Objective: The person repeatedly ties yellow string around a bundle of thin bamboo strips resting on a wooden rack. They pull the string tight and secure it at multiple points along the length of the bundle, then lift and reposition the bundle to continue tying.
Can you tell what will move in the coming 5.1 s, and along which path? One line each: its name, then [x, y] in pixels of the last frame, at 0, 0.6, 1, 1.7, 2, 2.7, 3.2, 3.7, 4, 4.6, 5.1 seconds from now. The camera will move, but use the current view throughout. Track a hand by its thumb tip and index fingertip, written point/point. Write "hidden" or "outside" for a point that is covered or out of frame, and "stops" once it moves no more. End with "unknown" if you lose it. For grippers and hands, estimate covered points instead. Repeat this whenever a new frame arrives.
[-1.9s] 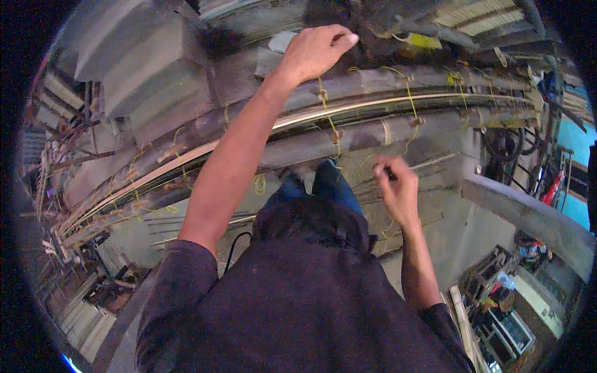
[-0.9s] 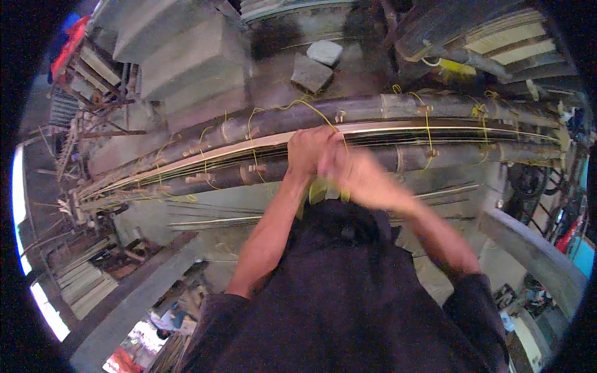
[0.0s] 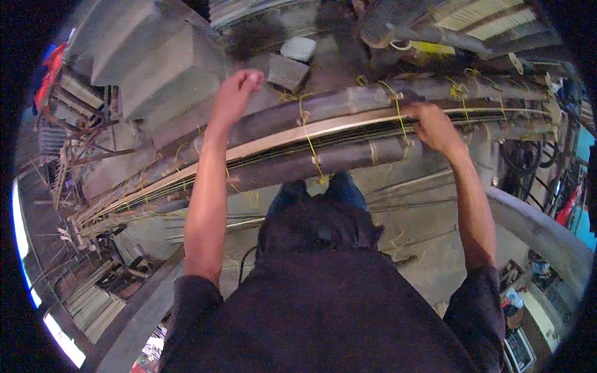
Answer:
yellow string: [229, 175] [229, 175] [215, 162] [228, 166] [214, 162] stops
yellow string: [177, 166] [177, 166] [177, 166] [177, 166] [177, 166] [183, 154] [191, 178] [233, 153] stops
yellow string: [134, 191] [134, 191] [134, 191] [134, 191] [134, 191] [134, 191] [134, 191] [134, 191] [132, 198] [139, 205] [149, 188]
left hand: [253, 77]/[257, 78] [211, 147]/[216, 140] [230, 162]/[230, 155] [234, 95]/[236, 108] [165, 134]/[180, 134] [182, 176]/[186, 174] [160, 131]/[168, 145] [141, 141]/[150, 136] [146, 190]/[149, 186] [145, 193]/[149, 192] [143, 144]/[147, 147]
right hand: [422, 119]/[413, 109] [242, 208]/[242, 203] [185, 131]/[189, 120] [238, 219]/[234, 211] [213, 225]/[214, 216] [148, 157]/[152, 148] [191, 231]/[187, 226] [170, 240]/[169, 221] [132, 219]/[134, 216] [149, 228]/[146, 222] [155, 197]/[157, 197]

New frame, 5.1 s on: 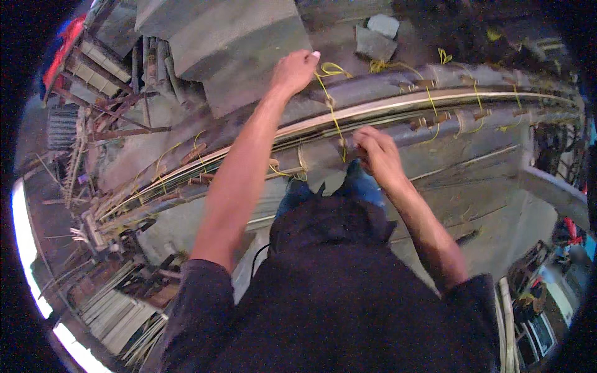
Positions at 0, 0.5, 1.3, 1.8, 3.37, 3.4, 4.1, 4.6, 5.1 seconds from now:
yellow string: [334, 117] [345, 111] [345, 111] [345, 111] [345, 111] [345, 111] [345, 111] [345, 111] hidden
yellow string: [278, 170] [278, 170] [270, 148] [291, 127] [258, 141] stops
yellow string: [199, 154] [199, 154] [199, 154] [199, 154] [206, 125] [201, 126] [212, 148] stops
yellow string: [159, 173] [159, 173] [159, 173] [159, 173] [159, 173] [159, 173] [159, 173] [205, 162] [211, 141]
left hand: [316, 53]/[311, 63] [278, 85]/[279, 71] [274, 133]/[273, 131] [281, 57]/[279, 74] [157, 135]/[171, 142] [158, 134]/[170, 141] [197, 88]/[201, 83] [171, 159]/[175, 149] [178, 161]/[179, 159]
right hand: [360, 129]/[355, 130] [311, 209]/[310, 191] [260, 157]/[259, 149] [290, 200]/[282, 189] [200, 105]/[204, 95] [194, 107]/[198, 97] [273, 120]/[269, 112] [181, 205]/[184, 203] [147, 147]/[151, 142]

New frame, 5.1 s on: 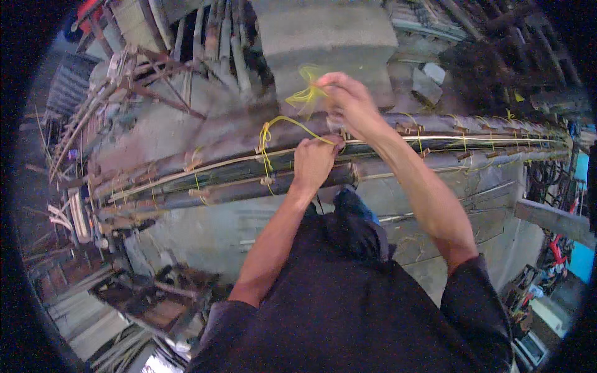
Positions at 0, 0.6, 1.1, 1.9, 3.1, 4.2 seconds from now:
yellow string: [326, 138] [332, 156] [389, 145] stops
yellow string: [266, 163] [266, 163] [266, 163] [238, 138] [205, 173] [205, 173]
left hand: [339, 146]/[337, 143] [329, 92]/[321, 100] [268, 35]/[277, 15] [264, 159]/[261, 156] [187, 143]/[192, 139] [207, 123]/[207, 133]
right hand: [324, 111]/[320, 109] [393, 176]/[392, 170] [296, 220]/[301, 217] [235, 170]/[232, 152] [222, 212]/[222, 215] [253, 167]/[248, 173]

